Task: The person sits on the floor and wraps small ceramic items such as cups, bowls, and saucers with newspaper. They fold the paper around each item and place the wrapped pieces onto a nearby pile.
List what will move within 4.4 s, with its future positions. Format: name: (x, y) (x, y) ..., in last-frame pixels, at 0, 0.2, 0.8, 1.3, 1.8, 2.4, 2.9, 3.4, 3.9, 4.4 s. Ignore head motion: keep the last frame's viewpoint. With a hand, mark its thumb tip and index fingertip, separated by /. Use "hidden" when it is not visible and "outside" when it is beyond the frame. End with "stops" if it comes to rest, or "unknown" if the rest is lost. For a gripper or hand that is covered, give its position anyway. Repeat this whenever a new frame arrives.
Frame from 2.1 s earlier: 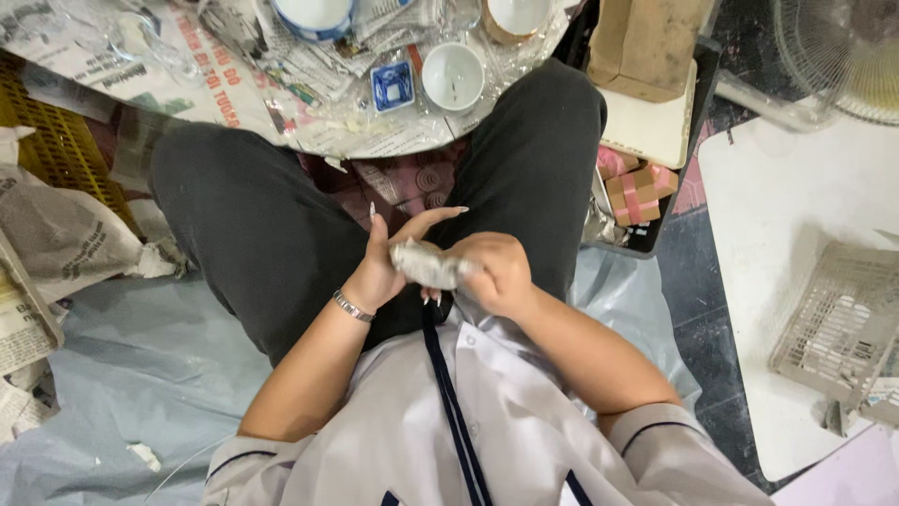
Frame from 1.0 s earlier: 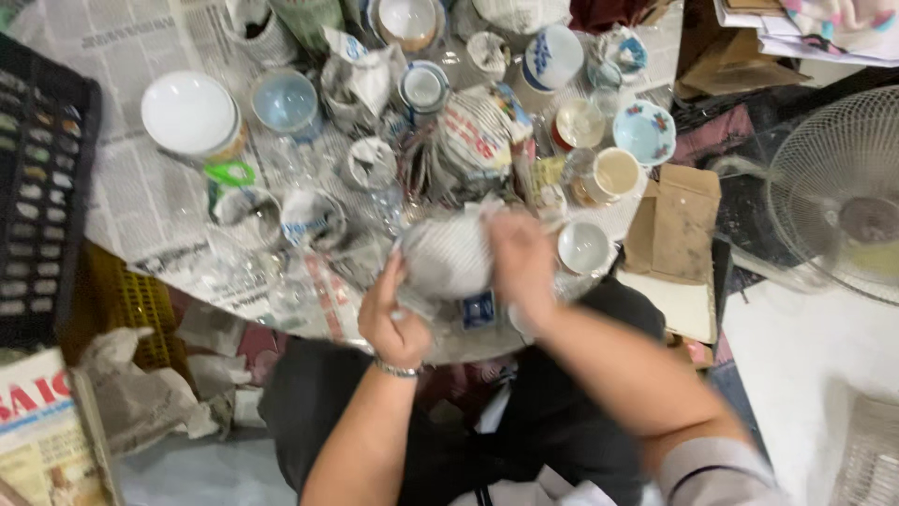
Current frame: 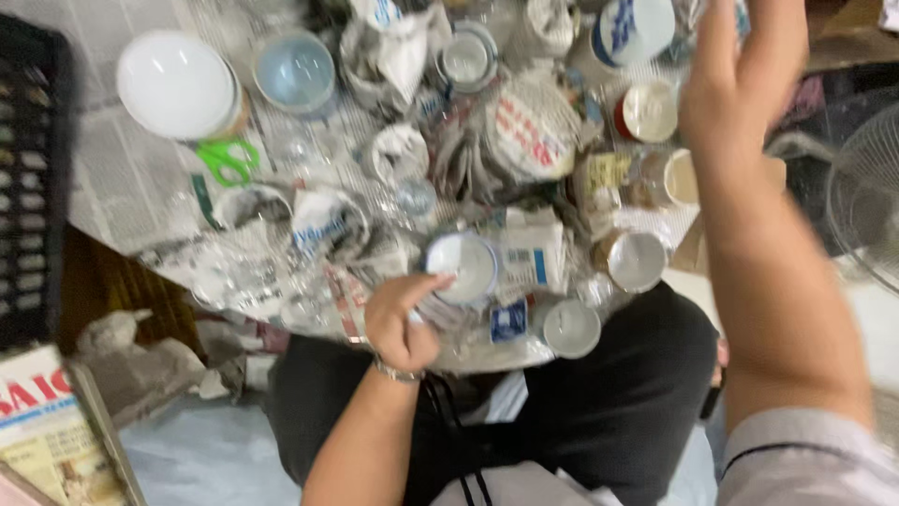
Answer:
newspaper piece with red masthead and blue text: (531, 256) (531, 256) (531, 256) (544, 254) outside outside outside outside outside outside
left hand: (414, 312)/(432, 283) (354, 305)/(399, 275) (467, 312)/(470, 292) (467, 304)/(463, 286) outside outside outside outside outside outside
right hand: (715, 22)/(724, 9) (715, 316)/(717, 291) (521, 309)/(542, 242) (575, 268)/(607, 237) (630, 446)/(644, 432) outside/(570, 499) (665, 495)/(638, 476) outside/(618, 505) outside (694, 442)/(687, 445)

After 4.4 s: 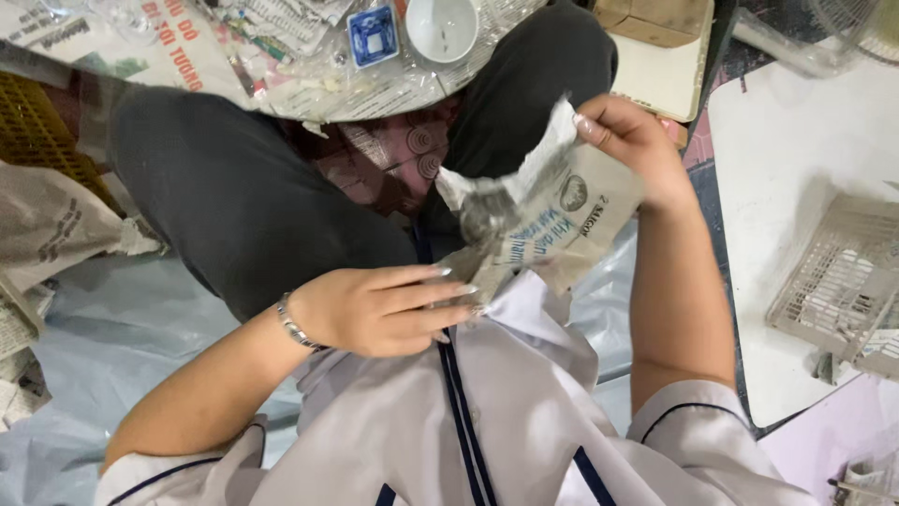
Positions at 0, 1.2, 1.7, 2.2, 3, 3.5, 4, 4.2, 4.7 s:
newspaper piece with red masthead and blue text: (541, 218) (520, 176) (523, 189) (543, 160) (536, 139) (530, 156) (525, 155) stops
small clear glass: outside outside outside (286, 51) (535, 214) hidden hidden hidden hidden
left hand: (435, 330)/(420, 323) (543, 230)/(550, 187) (539, 288)/(569, 205) (546, 246)/(562, 206) (470, 243)/(565, 161) (495, 267)/(529, 213) (511, 250)/(529, 187) (515, 212)/(525, 189) (513, 169)/(518, 151)
right hand: (580, 122)/(575, 131) (594, 240)/(582, 249) (663, 228)/(688, 226) (90, 19)/outside (552, 227)/(577, 200) (532, 257)/(552, 206) (552, 220)/(557, 209) (553, 199)/(573, 188) (532, 197)/(538, 177)

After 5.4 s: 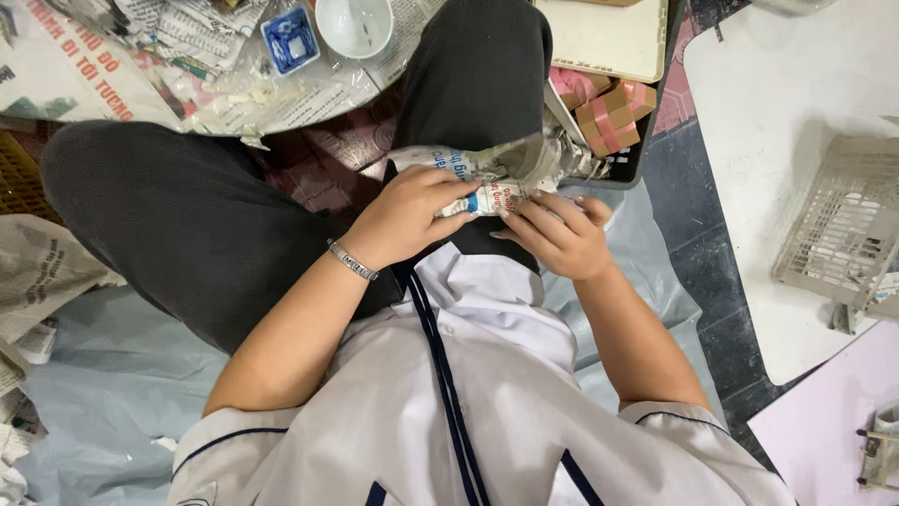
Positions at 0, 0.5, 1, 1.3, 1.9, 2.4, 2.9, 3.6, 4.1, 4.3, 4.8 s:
newspaper piece with red masthead and blue text: (492, 183) (478, 149) (474, 147) (468, 146) (472, 143) (480, 139) (445, 196) (417, 224) (419, 232) (429, 228) (426, 189)
left hand: (468, 220)/(478, 186) (471, 220)/(482, 179) (458, 203)/(465, 159) (461, 202)/(467, 161) (477, 198)/(471, 145) (473, 187)/(458, 111) (439, 206)/(421, 179) (450, 244)/(427, 232) (447, 247)/(427, 228) (444, 239)/(427, 224) (462, 191)/(453, 167)
right hand: (500, 227)/(508, 211) (513, 198)/(513, 172) (499, 196)/(496, 172) (500, 184)/(494, 152) (502, 169)/(492, 124) (499, 161)/(494, 106) (450, 219)/(463, 160) (423, 242)/(440, 228) (429, 241)/(425, 207) (438, 220)/(439, 200) (471, 217)/(462, 179)

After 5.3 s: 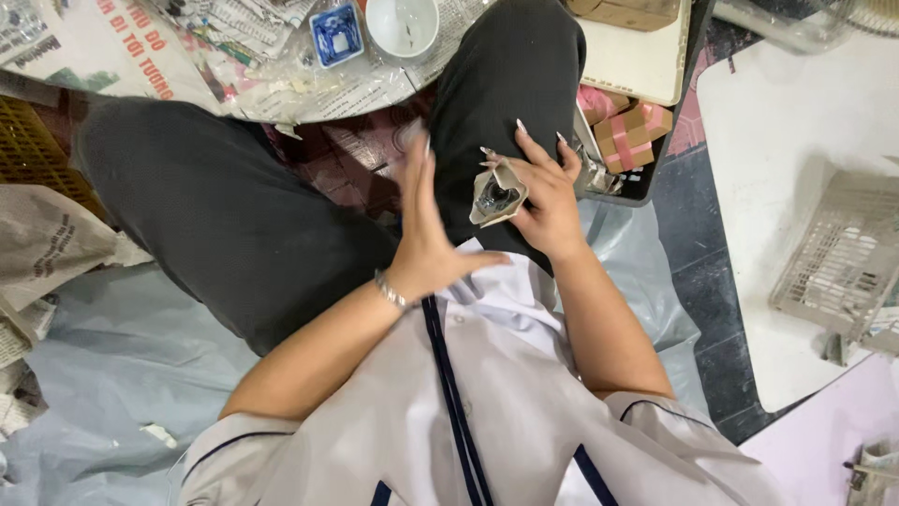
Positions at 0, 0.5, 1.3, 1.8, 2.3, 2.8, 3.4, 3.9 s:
newspaper piece with red masthead and blue text: (497, 195) (509, 194) (496, 192) (486, 171) (423, 212) hidden hidden (276, 50)
left hand: (508, 258)/(435, 153) (520, 181)/(525, 179) (505, 198)/(503, 159) (509, 148)/(502, 146) (410, 180)/(403, 201) (308, 168)/(286, 188) (316, 139)/(281, 139) (173, 17)/(160, 24)
right hand: (497, 197)/(494, 168) (497, 199)/(498, 175) (486, 206)/(495, 171) (483, 210)/(498, 167) (431, 228)/(420, 204) (312, 107)/(283, 89) (271, 57)/(272, 87) outside/(248, 2)

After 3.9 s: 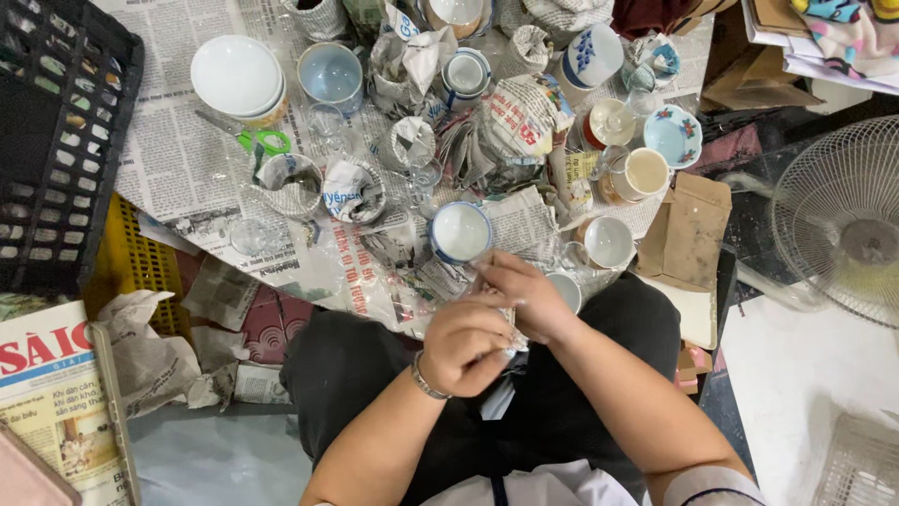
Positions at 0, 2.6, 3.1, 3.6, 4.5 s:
newspaper piece with red masthead and blue text: (508, 323) hidden hidden (514, 17) hidden
left hand: (512, 349)/(501, 349) (482, 225)/(480, 209) (482, 222)/(481, 206) (461, 217)/(466, 207) (410, 249)/(383, 228)

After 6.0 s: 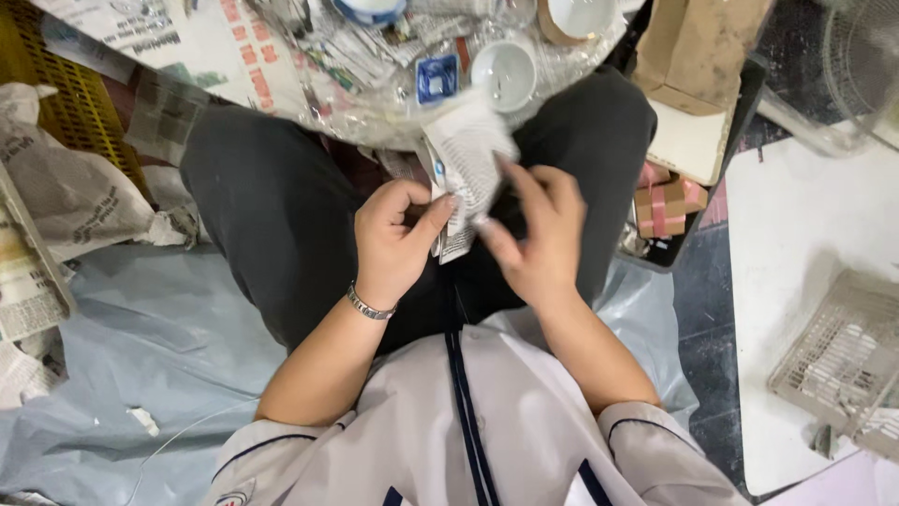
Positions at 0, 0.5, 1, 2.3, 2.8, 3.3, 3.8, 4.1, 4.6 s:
newspaper piece with blue word 'dòng': (468, 169) (475, 217) (469, 222) (576, 225) (567, 207) (556, 212) (553, 208) (557, 205) (550, 198)
left hand: (448, 201)/(429, 210) (411, 250)/(416, 245) (458, 282)/(450, 266) (557, 237)/(570, 230) (551, 324)/(550, 305) (568, 302)/(595, 224) (516, 333)/(538, 278) (326, 134)/(342, 102) outside
right hand: (481, 226)/(512, 167) (540, 243)/(516, 220) (492, 274)/(545, 217) (618, 195)/(618, 184) (634, 174)/(634, 162) (666, 208)/(701, 182) (538, 253)/(562, 196) (524, 251)/(551, 197) (521, 250)/(551, 204)

